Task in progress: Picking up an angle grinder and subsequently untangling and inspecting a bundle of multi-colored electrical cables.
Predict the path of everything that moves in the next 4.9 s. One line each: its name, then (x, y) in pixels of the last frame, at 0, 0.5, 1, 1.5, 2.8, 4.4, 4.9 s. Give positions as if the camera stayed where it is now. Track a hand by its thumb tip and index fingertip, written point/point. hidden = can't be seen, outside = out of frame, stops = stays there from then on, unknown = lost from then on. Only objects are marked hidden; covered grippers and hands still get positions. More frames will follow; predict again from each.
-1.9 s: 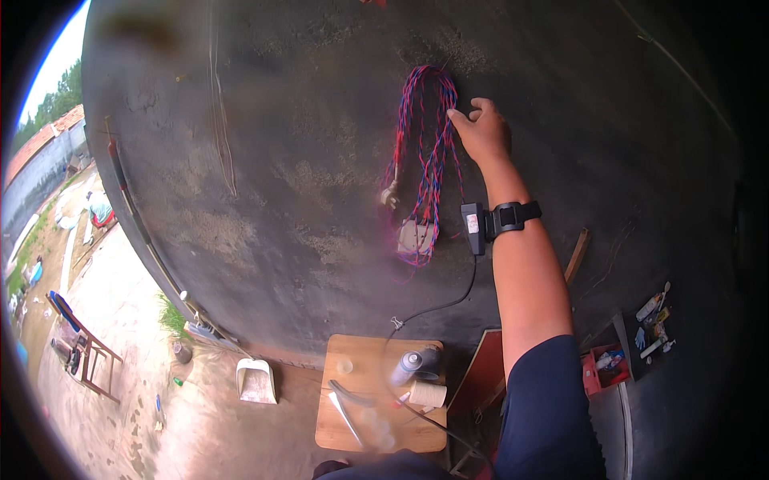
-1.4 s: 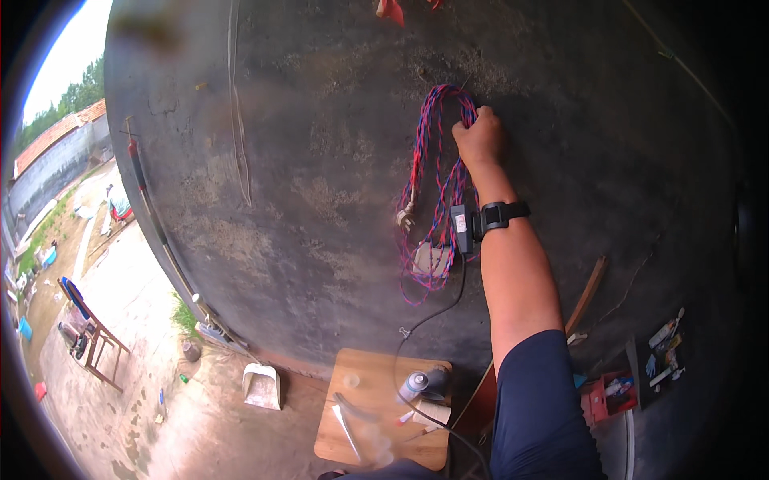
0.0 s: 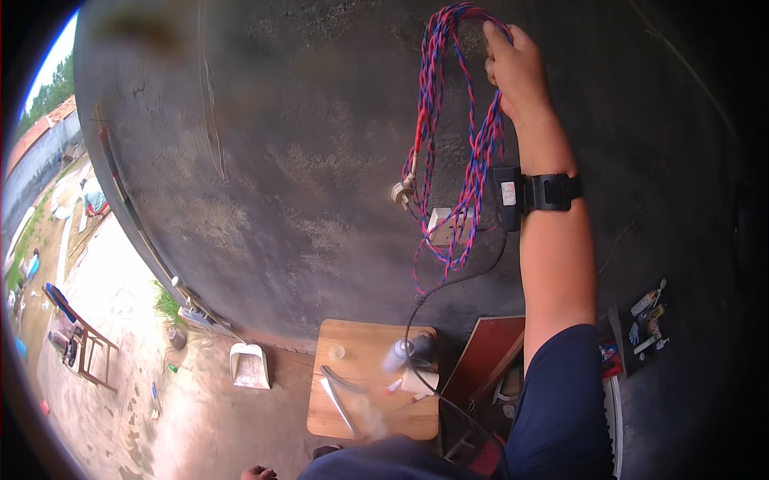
red and blue twisted extension cord: (457, 138) (469, 287) (450, 463) (515, 468) outside (215, 469) (169, 452)
left hand: (272, 470)/(273, 472) (271, 408)/(271, 405) (408, 426)/(403, 403) (310, 426)/(311, 419) outside (153, 386)/(153, 373) (121, 376)/(126, 376)
right hand: (488, 26)/(490, 38) (554, 109)/(554, 111) (601, 343)/(581, 322) (569, 465)/(562, 450) outside outside unknown

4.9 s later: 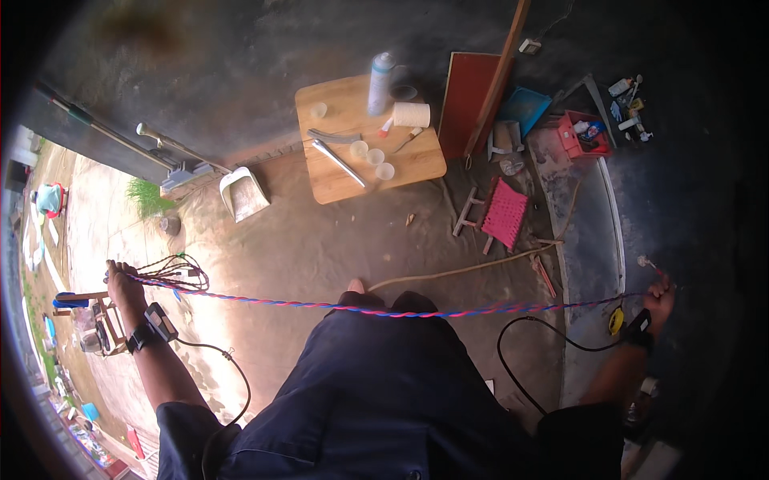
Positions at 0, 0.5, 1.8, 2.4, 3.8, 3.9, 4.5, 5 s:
red and blue twisted extension cord: (174, 276) (272, 254) (521, 113) (489, 95) (493, 90) (493, 91) (487, 95) (499, 74)
left hand: (116, 261)/(121, 259) (174, 258)/(171, 247) (539, 128)/(535, 134) (495, 87)/(500, 96) (495, 91)/(499, 97) (494, 91)/(498, 97) (493, 90)/(499, 99) (511, 84)/(513, 89)
right hand: (670, 279)/(667, 271) (632, 205)/(625, 186) (549, 113)/(538, 100) (587, 92)/(587, 91) (521, 65)/(524, 65) (520, 65)/(524, 65) (522, 65)/(524, 68) (508, 130)/(502, 119)

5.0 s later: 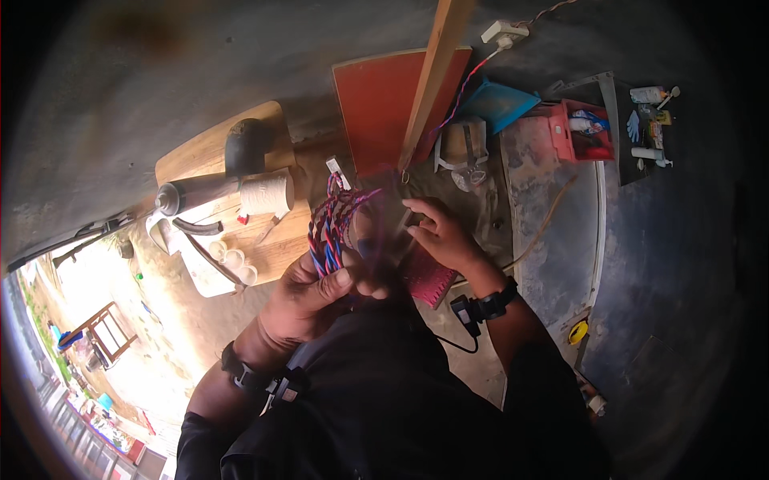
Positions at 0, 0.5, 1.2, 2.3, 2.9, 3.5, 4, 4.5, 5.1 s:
red and blue twisted extension cord: (333, 224) (264, 404) (234, 448) (264, 475) outside outside outside outside (138, 455)
left hand: (346, 275)/(357, 274) (276, 430)/(291, 426) (221, 467)/(215, 461) outside outside outside outside outside (134, 458)/(134, 455)
right hand: (415, 228)/(410, 203) (380, 307)/(378, 278) (363, 319)/(358, 294) (304, 408)/(307, 400) (336, 377)/(332, 364) outside (178, 437)/(180, 436) (163, 407)/(163, 397) (144, 455)/(142, 453)

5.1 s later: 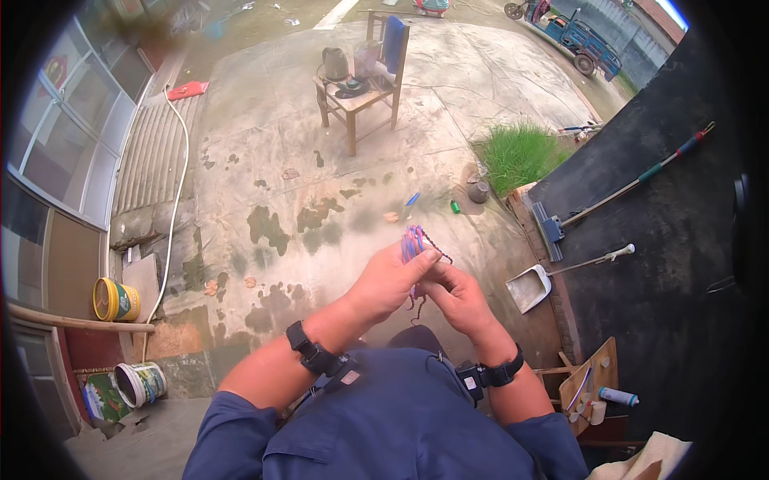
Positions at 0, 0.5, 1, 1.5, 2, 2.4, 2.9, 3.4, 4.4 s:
red and blue twisted extension cord: (417, 258) (394, 180) (399, 68) (443, 62) (473, 27) (469, 33) (454, 29) (426, 12) outside
left hand: (432, 249)/(438, 256) (415, 146)/(418, 160) (420, 35)/(424, 40) (459, 24)/(458, 27) (478, 27)/(477, 30) (475, 31)/(475, 33) (460, 18)/(459, 22) outside outside
right hand: (424, 287)/(415, 272) (496, 190)/(490, 192) (536, 191)/(535, 191) (520, 208)/(520, 211) (499, 84)/(499, 87) (477, 36)/(475, 37) (486, 44)/(484, 46) (496, 71)/(497, 74) (413, 0)/(413, 2)

